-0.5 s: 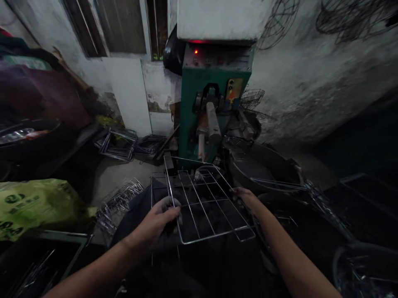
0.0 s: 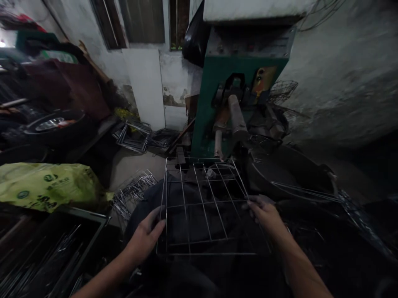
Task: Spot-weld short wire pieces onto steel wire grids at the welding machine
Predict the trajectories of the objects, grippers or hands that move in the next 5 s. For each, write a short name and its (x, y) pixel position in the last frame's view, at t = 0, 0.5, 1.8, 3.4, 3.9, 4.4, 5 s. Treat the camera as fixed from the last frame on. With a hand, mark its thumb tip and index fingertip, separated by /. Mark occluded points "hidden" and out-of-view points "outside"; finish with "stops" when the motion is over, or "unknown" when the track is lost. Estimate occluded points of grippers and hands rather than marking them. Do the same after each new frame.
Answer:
steel wire grid: (202, 205) (203, 208) (203, 217) hidden hidden (203, 227) (201, 231)
rectangular wire frame: (208, 204) (207, 211) (206, 220) hidden hidden (208, 226) (203, 232)
left hand: (163, 219)/(164, 208) (162, 219)/(163, 214) (156, 226)/(155, 219) unknown
right hand: (247, 201)/(244, 200) (250, 209)/(249, 209) (251, 206)/(248, 204) outside (295, 247)/(299, 249) unknown

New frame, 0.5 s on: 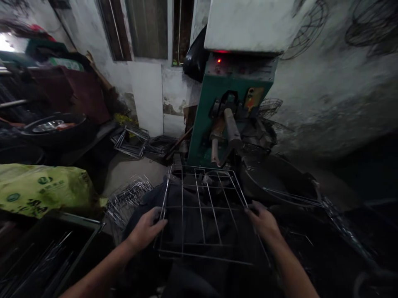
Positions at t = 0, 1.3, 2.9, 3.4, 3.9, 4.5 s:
steel wire grid: (202, 209) (202, 219) hidden hidden (203, 227) (201, 231)
rectangular wire frame: (207, 211) (205, 220) hidden hidden (208, 225) (204, 230)
left hand: (165, 218)/(166, 214) (158, 225)/(157, 219) unknown
right hand: (246, 210)/(245, 210) (246, 207)/(244, 206) outside (286, 248)/(291, 251) unknown

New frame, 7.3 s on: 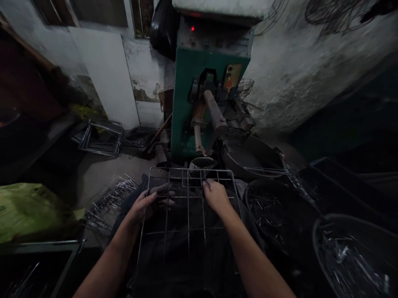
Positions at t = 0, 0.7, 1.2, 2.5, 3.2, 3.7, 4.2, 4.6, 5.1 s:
steel wire grid: (188, 228) (190, 221) (194, 209) (205, 206) (202, 206) (185, 203) (198, 211) (203, 225) (200, 222)
rectangular wire frame: (190, 228) (191, 221) (195, 209) (209, 207) (203, 207) (184, 204) (198, 213) (204, 226) (203, 224)
short bent wire piece: (193, 181) (192, 177) (194, 170) (212, 167) (214, 172) (210, 170) (201, 172) (210, 181) (208, 177)
left hand: (156, 194)/(167, 186) (154, 182)/(167, 180) (162, 172)/(173, 171) (182, 163)/(193, 167) (180, 173)/(189, 175) (175, 177)/(176, 172) (169, 177)/(179, 183) (176, 181)/(185, 189) (179, 181)/(187, 190)
right hand: (204, 183)/(204, 188) (204, 177)/(202, 181) (206, 168)/(204, 172) (224, 169)/(221, 173) (224, 172)/(220, 175) (329, 242)/(322, 238) unknown

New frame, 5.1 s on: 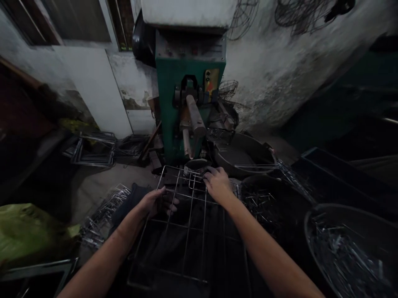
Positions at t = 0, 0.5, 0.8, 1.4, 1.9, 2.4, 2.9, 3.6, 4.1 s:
steel wire grid: (189, 227) (189, 225) (189, 226) (193, 208) (194, 203) (194, 203) (189, 205) (187, 206) (186, 203)
rectangular wire frame: (192, 228) (192, 226) (192, 226) (196, 209) (196, 205) (197, 204) (190, 206) (189, 207) (187, 204)
short bent wire piece: (195, 180) (193, 178) (194, 178) (195, 168) (196, 166) (196, 165) (189, 166) (186, 168) (183, 166)
short metal wire piece: (199, 174) (196, 173) (197, 172) (197, 160) (198, 159) (198, 159) (189, 160) (187, 161) (184, 159)
left hand: (166, 187)/(174, 195) (166, 187)/(175, 194) (165, 187)/(175, 193) (167, 173)/(178, 179) (168, 170)/(179, 176) (169, 171)/(179, 176) (158, 178)/(167, 183) (155, 181)/(164, 184) (152, 180)/(161, 182)
right hand: (205, 178)/(204, 177) (202, 179)/(202, 178) (202, 178)/(200, 177) (202, 164)/(201, 164) (203, 161)/(201, 161) (204, 161)/(201, 160) (222, 163)/(222, 157) (208, 158)/(218, 151) (206, 157)/(212, 149)

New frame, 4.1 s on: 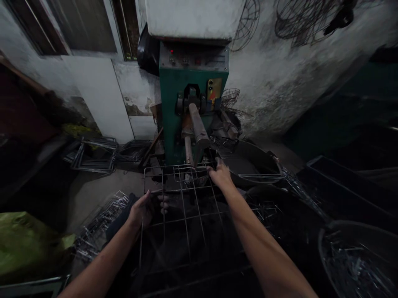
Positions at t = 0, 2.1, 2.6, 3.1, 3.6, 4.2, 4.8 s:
steel wire grid: (188, 219) (187, 224) (188, 232) stops
rectangular wire frame: (189, 219) (187, 225) (190, 233) (191, 233) (188, 233) (189, 234) (190, 231)
short bent wire piece: (185, 176) (187, 178) (190, 185) (192, 186) (189, 187) stops
short metal wire piece: (186, 170) (188, 172) (190, 179) (192, 180) (189, 180) stops
left hand: (152, 192)/(162, 194) (150, 195)/(162, 199) (153, 197)/(164, 205) stops

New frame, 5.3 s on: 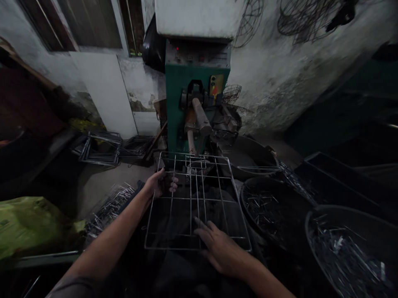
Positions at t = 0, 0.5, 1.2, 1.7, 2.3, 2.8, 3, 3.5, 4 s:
steel wire grid: (193, 199) (192, 191) (192, 188) (192, 190) (197, 183) (198, 183) (198, 178) (192, 158) (189, 157)
rectangular wire frame: (195, 199) (195, 192) (194, 189) (195, 192) (199, 184) (200, 184) (199, 179) (193, 159) (190, 157)
short bent wire piece: (196, 164) (198, 159) (195, 160) (195, 158) (197, 152) (197, 152) (194, 149) (189, 134) (186, 134)
short metal wire piece: (196, 158) (198, 154) (195, 156) (195, 153) (197, 148) (198, 148) (194, 144) hidden hidden
long narrow wire piece: (201, 197) (200, 190) (195, 187) (200, 189) (202, 180) (203, 181) (203, 177) (197, 158) (194, 157)
left hand: (165, 169)/(175, 174) (166, 161)/(177, 166) (165, 159)/(177, 164) (162, 161)/(174, 166) (165, 159)/(176, 163) (166, 158)/(177, 161) (164, 156)/(176, 158) (163, 142)/(174, 143) (158, 142)/(169, 142)
right hand: (209, 254)/(195, 234) (202, 243)/(192, 223) (194, 236)/(188, 220) (201, 241)/(192, 223) (207, 227)/(197, 212) (209, 226)/(198, 209) (215, 216)/(207, 195) (211, 185)/(208, 176) (208, 180)/(206, 173)

